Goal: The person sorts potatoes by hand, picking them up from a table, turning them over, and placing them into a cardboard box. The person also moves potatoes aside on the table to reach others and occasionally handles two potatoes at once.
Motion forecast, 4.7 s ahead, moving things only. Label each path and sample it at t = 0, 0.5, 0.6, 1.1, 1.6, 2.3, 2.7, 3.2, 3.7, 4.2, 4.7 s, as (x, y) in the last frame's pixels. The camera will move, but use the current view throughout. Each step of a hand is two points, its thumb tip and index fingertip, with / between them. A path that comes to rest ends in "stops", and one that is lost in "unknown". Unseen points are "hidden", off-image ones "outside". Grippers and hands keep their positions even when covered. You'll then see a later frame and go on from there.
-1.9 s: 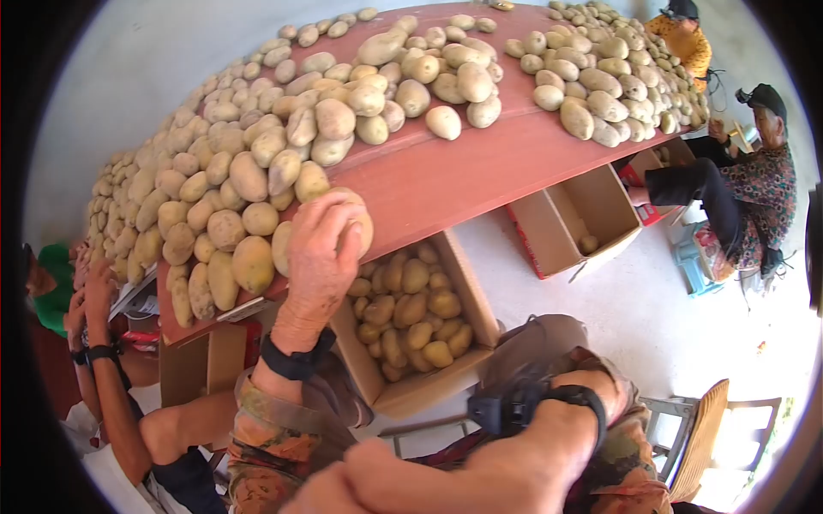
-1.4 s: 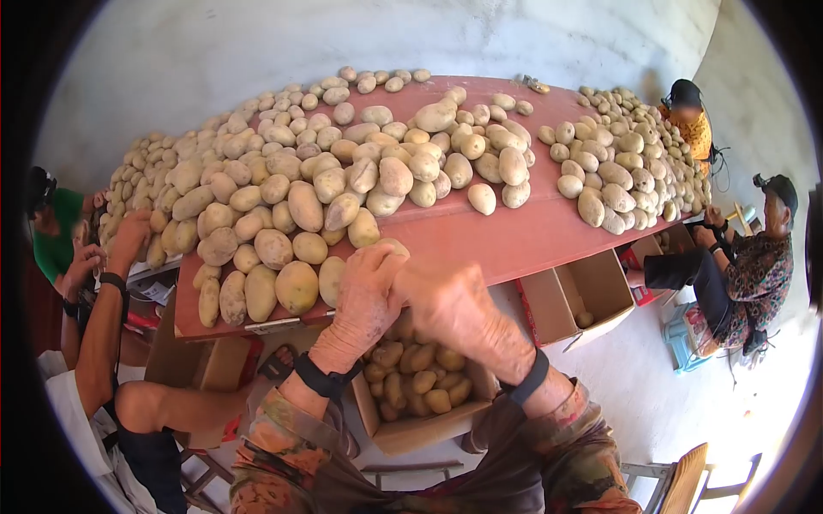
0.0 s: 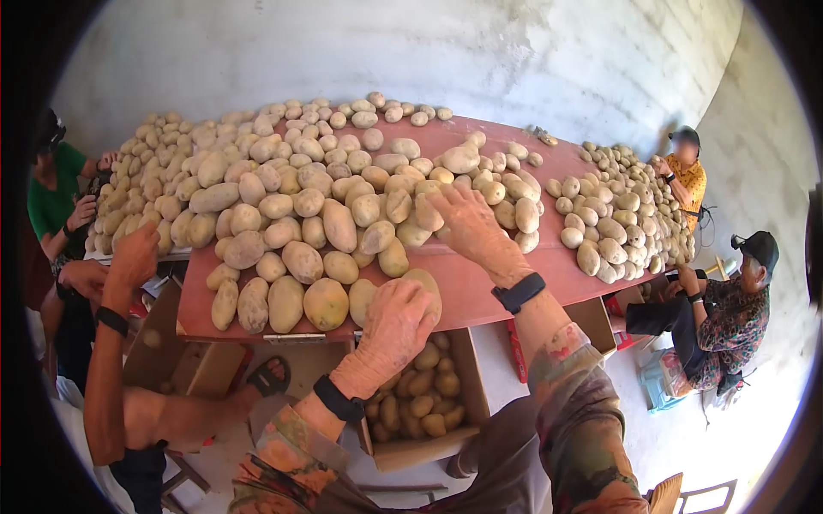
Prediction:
medium oval tan potato: (430, 212) (442, 226) (449, 248) (478, 265) (466, 289) (454, 290) (452, 296) (459, 299) (458, 298) (453, 297) (448, 305)
left hand: (429, 317)/(430, 300) (431, 319)/(432, 303) (431, 319)/(433, 303) (431, 314)/(434, 299) (435, 314)/(439, 300) (428, 319)/(432, 299) (432, 319)/(436, 294) (438, 321)/(439, 293) (439, 320)/(438, 290) stops
right hand: (448, 223)/(436, 201) (436, 243)/(427, 228) (446, 260)/(439, 245) (478, 283)/(487, 257) (471, 285)/(475, 275) (459, 310)/(465, 276) (463, 320)/(465, 292) (472, 322)/(474, 277) (465, 316)/(467, 278) (458, 318)/(463, 286) (455, 324)/(456, 297)

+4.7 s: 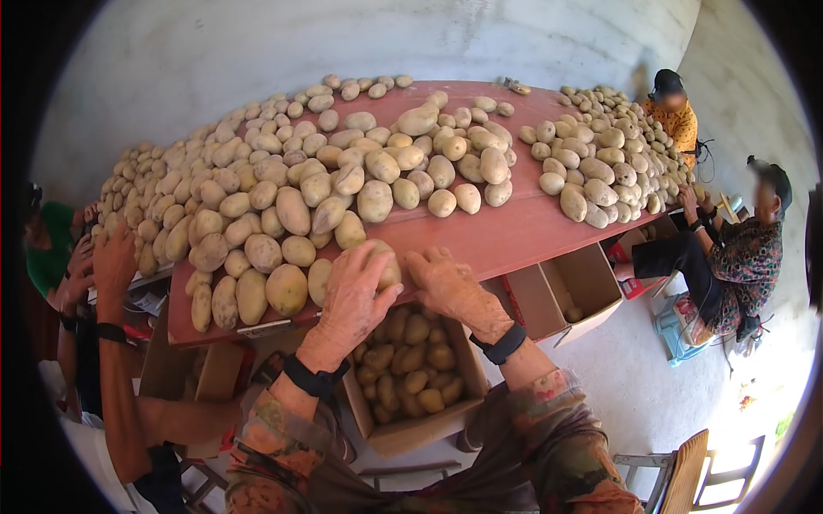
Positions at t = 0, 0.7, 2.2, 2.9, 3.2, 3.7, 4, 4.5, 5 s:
medium oval tan potato: (417, 272) (424, 318) hidden hidden hidden hidden hidden hidden hidden
left hand: (395, 289)/(388, 254) (391, 283)/(381, 253) (394, 291)/(389, 258) (379, 296)/(374, 265) (377, 312)/(376, 280) (360, 298)/(357, 268) (356, 293)/(352, 265) (342, 288)/(333, 258) (330, 288)/(324, 259)
right hand: (421, 292)/(416, 263) (416, 342)/(406, 301) (427, 289)/(425, 267) (435, 291)/(432, 268) (433, 285)/(431, 267) (422, 284)/(420, 264) (424, 284)/(420, 261) (436, 218)/(438, 202) (432, 220)/(426, 198)

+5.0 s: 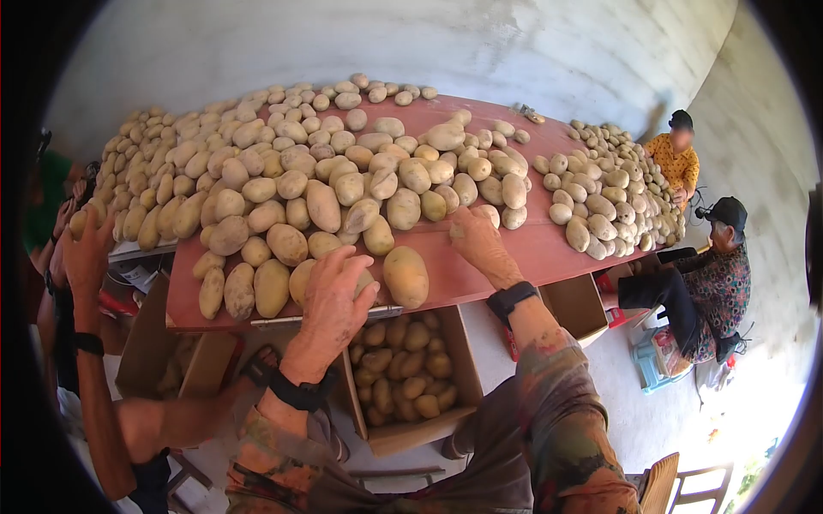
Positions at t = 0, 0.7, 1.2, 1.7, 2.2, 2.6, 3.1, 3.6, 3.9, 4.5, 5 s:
small rounded pale potato: (460, 229) (452, 257) (457, 284) (423, 365) hidden hidden hidden hidden hidden hidden hidden
left hand: (368, 290)/(367, 260) (417, 283)/(416, 258) (424, 281)/(421, 262) (414, 282)/(410, 264) (416, 282)/(412, 258) (411, 282)/(407, 258) (401, 283)/(398, 261) (401, 285)/(401, 264) (398, 284)/(397, 263) (402, 293)/(399, 272) (402, 290)/(397, 269)
right hand: (459, 235)/(455, 213) (452, 267)/(451, 245) (444, 293)/(453, 277) (417, 367)/(408, 346) (425, 351)/(415, 330) (450, 293)/(452, 286) (463, 276)/(470, 262) stops

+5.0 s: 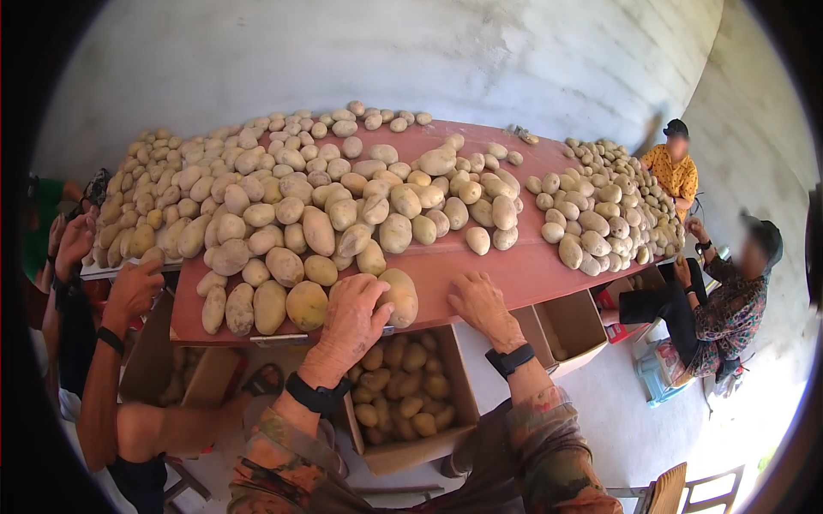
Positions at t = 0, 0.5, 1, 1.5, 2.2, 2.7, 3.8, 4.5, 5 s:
small egg-shaped pinkish potato: (477, 240) (476, 237) (481, 234) (465, 273) (418, 362) (390, 376) hidden hidden hidden
long plump pale potato: (504, 212) (504, 212) (504, 212) (504, 212) (504, 212) (504, 212) (504, 213) (518, 214) (464, 361)
left hand: (390, 309)/(385, 289) (380, 301)/(375, 284) (369, 295)/(363, 275) (379, 294)/(374, 277) (390, 290)/(386, 277) (379, 293)/(377, 275) stops
right hand: (452, 300)/(457, 284) (473, 256)/(475, 245) (471, 243)/(469, 233) (457, 275)/(457, 262) (414, 369)/(416, 367) (400, 371)/(399, 364) (492, 221)/(518, 208) (527, 220)/(523, 207) (475, 366)/(454, 351)

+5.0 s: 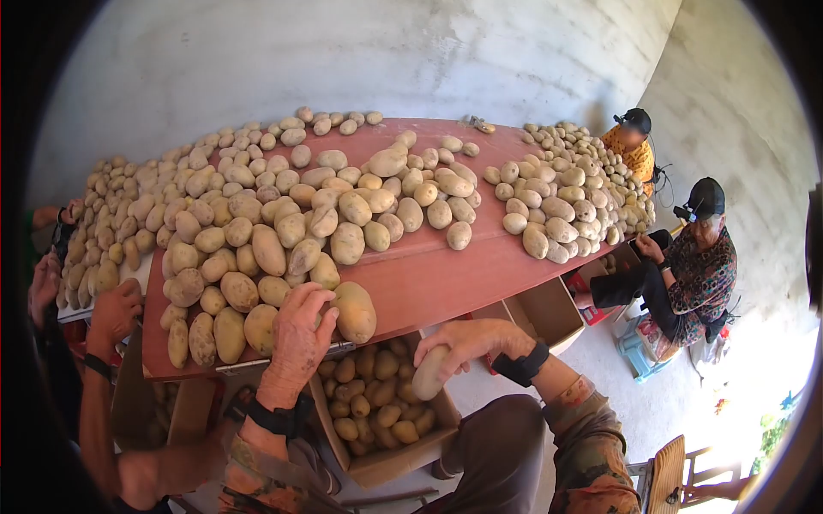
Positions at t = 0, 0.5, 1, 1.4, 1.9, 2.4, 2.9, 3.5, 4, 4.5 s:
small oval pale potato: (459, 235) (459, 235) (459, 233) (458, 237) (421, 314) hidden hidden hidden hidden hidden
small oval yellowish potato: (377, 235) (377, 235) (377, 235) (377, 235) (377, 235) (377, 235) (377, 237) (401, 245) (432, 261) (445, 246)
small elongated tan potato: (391, 226) (391, 226) (391, 226) (391, 226) (391, 226) (391, 226) (392, 225) (427, 243) (454, 257) (463, 233)
right hand: (442, 375)/(420, 360) (423, 332)/(422, 325) (446, 249)/(448, 231) (450, 249)/(449, 236) (419, 295)/(419, 300) (406, 336)/(404, 326) (380, 254)/(380, 233) (403, 255)/(403, 234) (431, 278)/(438, 249) (472, 233)/(453, 226)

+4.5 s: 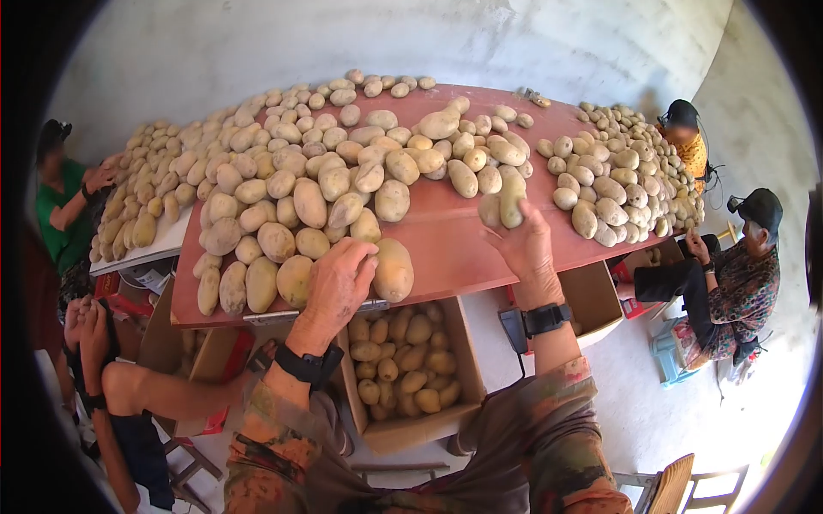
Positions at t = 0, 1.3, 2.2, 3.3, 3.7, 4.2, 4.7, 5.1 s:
large oval yellow-brown potato: (392, 270) (392, 270) (392, 270) (392, 270) (398, 264) (397, 266) (387, 357) (395, 398)
small elongated tan potato: (512, 200) (420, 335) (420, 354) hidden hidden hidden hidden hidden
left hand: (372, 261)/(371, 251) (361, 260)/(362, 251) (363, 259)/(363, 248) (362, 262)/(362, 252) (378, 277)/(387, 260) (363, 268)/(369, 255) (361, 266)/(363, 255) (366, 270)/(371, 261)
right hand: (521, 199)/(502, 191) (416, 353)/(416, 333) (426, 367)/(416, 346) (420, 267)/(424, 251) (392, 283)/(394, 239) (397, 287)/(398, 242) (388, 375)/(378, 338) (400, 355)/(399, 334)

